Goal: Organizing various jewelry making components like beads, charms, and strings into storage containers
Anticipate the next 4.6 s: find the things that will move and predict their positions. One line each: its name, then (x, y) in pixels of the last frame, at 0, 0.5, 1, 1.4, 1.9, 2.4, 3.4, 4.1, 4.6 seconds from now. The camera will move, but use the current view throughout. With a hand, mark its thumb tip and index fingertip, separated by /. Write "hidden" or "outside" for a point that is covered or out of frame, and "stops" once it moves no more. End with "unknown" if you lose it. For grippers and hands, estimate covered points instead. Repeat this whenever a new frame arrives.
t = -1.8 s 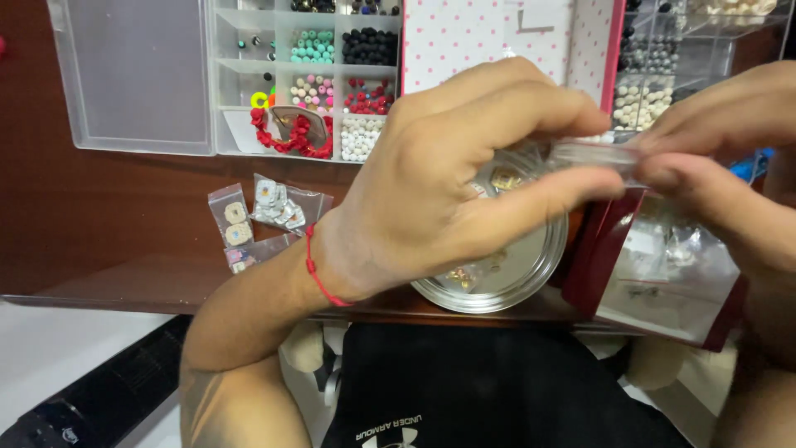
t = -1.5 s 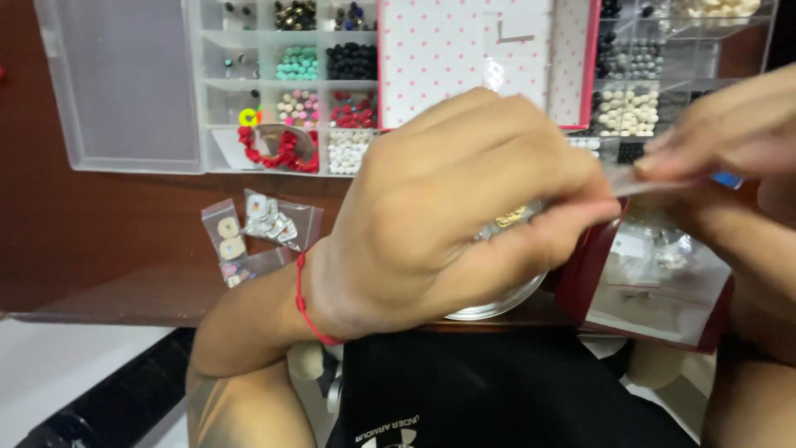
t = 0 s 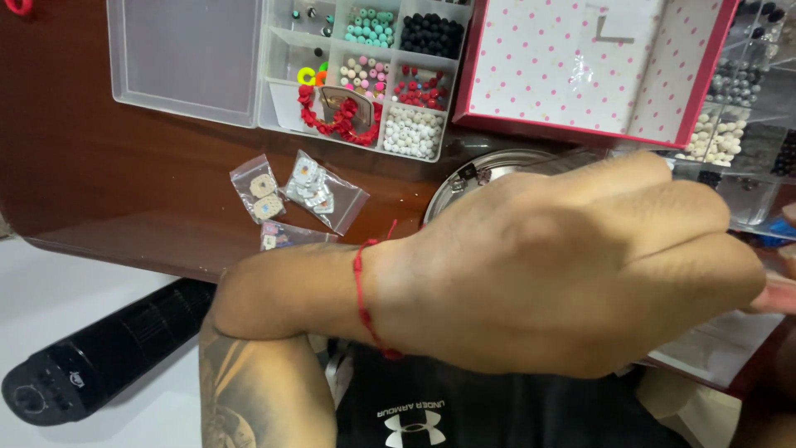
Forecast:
zip bag with pink charms: hidden (783, 298) (385, 233) (371, 203) stops
zip bag with dark blue charms: (292, 236) (292, 236) (291, 245) (289, 251) (336, 250) (493, 243) (525, 247) (543, 230) (523, 231)
left hand: (761, 309)/(684, 267) (703, 284)/(720, 292) (378, 209)/(391, 202) (308, 260)/(290, 231) (330, 243)/(348, 226) (441, 218)/(477, 185) (493, 219)/(468, 230) (519, 250)/(512, 247) (505, 293)/(509, 237)

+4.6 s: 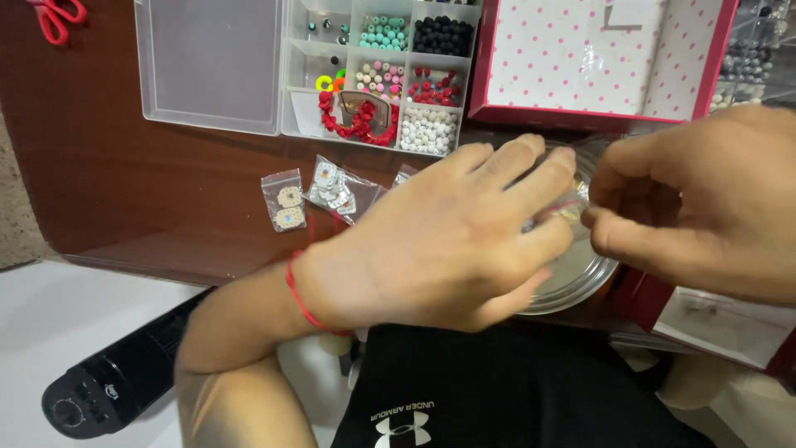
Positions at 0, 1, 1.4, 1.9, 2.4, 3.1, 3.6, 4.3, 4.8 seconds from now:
zip bag with dark blue charms: (557, 215) (451, 191) (467, 205) (418, 163) (430, 186) (419, 162) (430, 183) (478, 136) (481, 135)
left hand: (545, 277)/(548, 220) (450, 212)/(473, 106) (453, 228)/(506, 117) (400, 185)/(428, 51) (412, 203)/(453, 83) (399, 180)/(424, 52) (407, 205)/(449, 77) (445, 191)/(474, 114) (470, 186)/(509, 148)
right hand: (593, 222)/(610, 228) (530, 200)/(530, 166) (590, 257)/(580, 230) (520, 227)/(491, 188) (565, 223)/(546, 182) (501, 184)/(521, 169) (550, 200)/(532, 153) (522, 164)/(527, 130) (493, 96)/(485, 89)

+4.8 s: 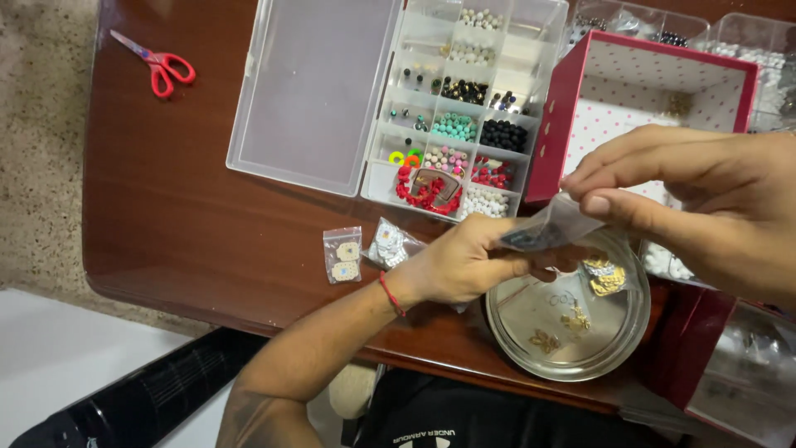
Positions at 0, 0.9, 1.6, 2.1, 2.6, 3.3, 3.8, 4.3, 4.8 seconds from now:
zip bag with dark blue charms: (551, 227) (649, 204) (763, 189) (752, 180) outside (612, 100) stops
zip bag with cream charms: (343, 255) (343, 255) (343, 255) (343, 255) (343, 255) hidden hidden (340, 258) (664, 204)
left hand: (537, 267)/(573, 239) (667, 196)/(673, 189) outside (795, 162)/outside outside (683, 66)/(678, 26) (489, 231)/(486, 182) (345, 270)/(337, 247) (627, 191)/(640, 186)
right hand: (591, 206)/(582, 199) (673, 229)/(724, 113) outside outside outside (604, 159)/(589, 144) (652, 169)/(655, 121) (782, 190)/(769, 173) (598, 298)/(574, 257)

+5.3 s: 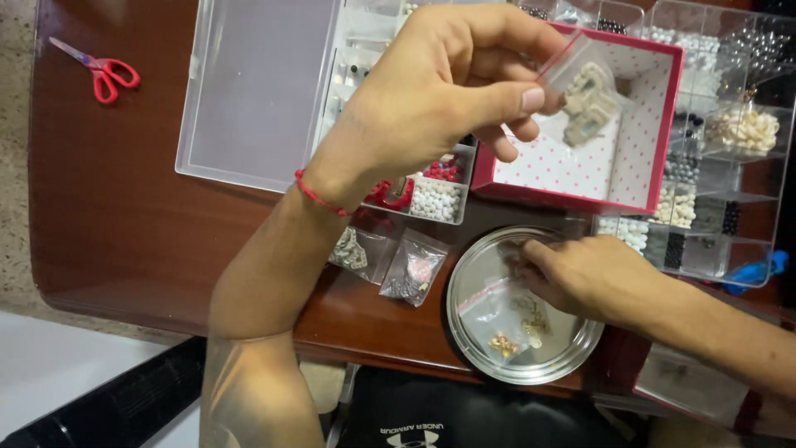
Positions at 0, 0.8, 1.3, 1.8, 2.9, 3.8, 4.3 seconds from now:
zip bag with cream charms: (585, 93) (576, 122) (615, 149) (578, 152) (591, 143) (617, 108) (617, 107)
left hand: (551, 99)/(567, 58) (555, 137)/(554, 137) (595, 194)/(594, 188) (562, 170)/(541, 157) (536, 213)/(596, 66) (590, 138)/(608, 65) (589, 146)/(610, 72)
right hand: (523, 283)/(539, 262) (644, 240)/(609, 237) (611, 197)/(597, 187) (596, 177)/(593, 186) (584, 199)/(566, 208) (671, 147)/(672, 130) (654, 137)/(645, 114)

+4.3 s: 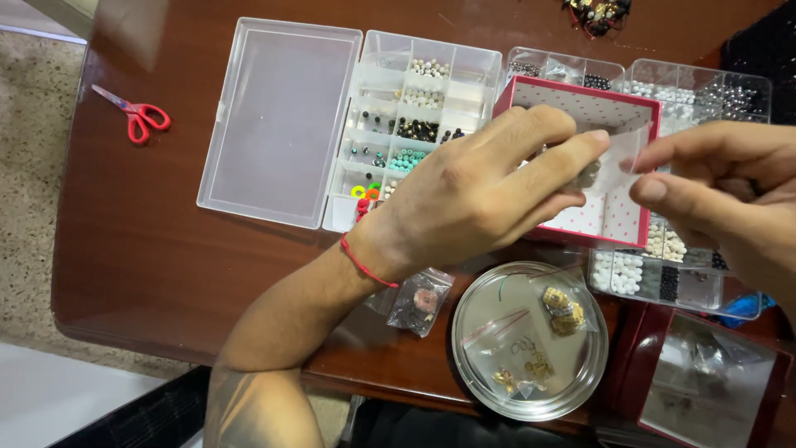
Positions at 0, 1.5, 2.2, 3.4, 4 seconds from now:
zip bag with cream charms: (606, 162) (608, 142) (617, 157) (618, 156) (632, 173)
cream square charm: hidden (711, 124) (657, 163) (635, 154) hidden
left hand: (583, 194)/(598, 134) (577, 173)/(583, 124) (579, 182)/(597, 135) (594, 208)/(599, 125) (591, 208)/(603, 137)
right hand: (641, 184)/(632, 163) (734, 109)/(706, 130) (684, 164)/(673, 118) (669, 140)/(702, 51) (662, 176)/(666, 135)

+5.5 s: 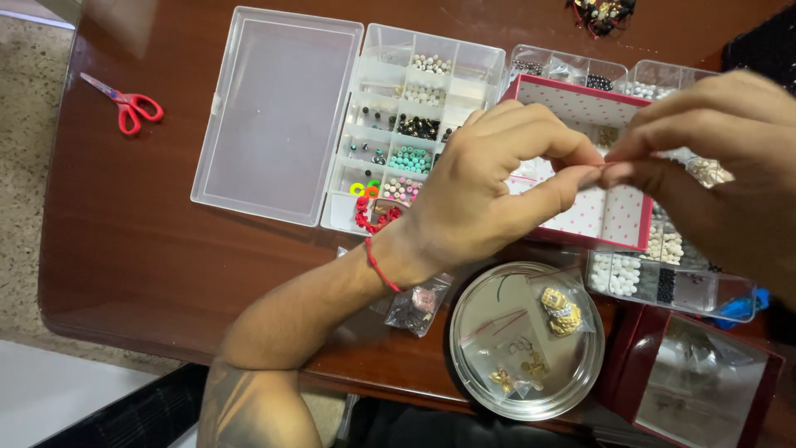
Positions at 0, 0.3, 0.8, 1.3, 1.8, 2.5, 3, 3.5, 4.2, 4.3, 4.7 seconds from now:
zip bag with cream charms: (604, 168) (611, 166) (606, 178) (612, 175) (601, 176) (606, 168) (504, 202) stops
zip bag with white charms: (377, 289) (377, 289) (377, 289) (377, 289) (377, 289) (377, 289) (377, 289) (362, 278) (563, 178) (580, 150) (517, 163)
left hand: (588, 174)/(592, 172) (587, 170)/(588, 167) (605, 187)/(608, 173) (611, 188)/(601, 180) (611, 179)/(590, 183) (496, 143)/(490, 125) (372, 255)/(371, 238) (355, 291)/(345, 247) (538, 184)/(558, 97) (538, 125)/(535, 60) (510, 151)/(513, 104)
right hand: (592, 174)/(613, 154) (610, 187)/(656, 104) (629, 191)/(649, 124) (613, 188)/(616, 162) (600, 191)/(604, 176) (624, 165)/(620, 147) (560, 223)/(529, 204) (516, 214)/(509, 195) (589, 189)/(580, 166) (602, 159)/(598, 145) (531, 164)/(537, 148)

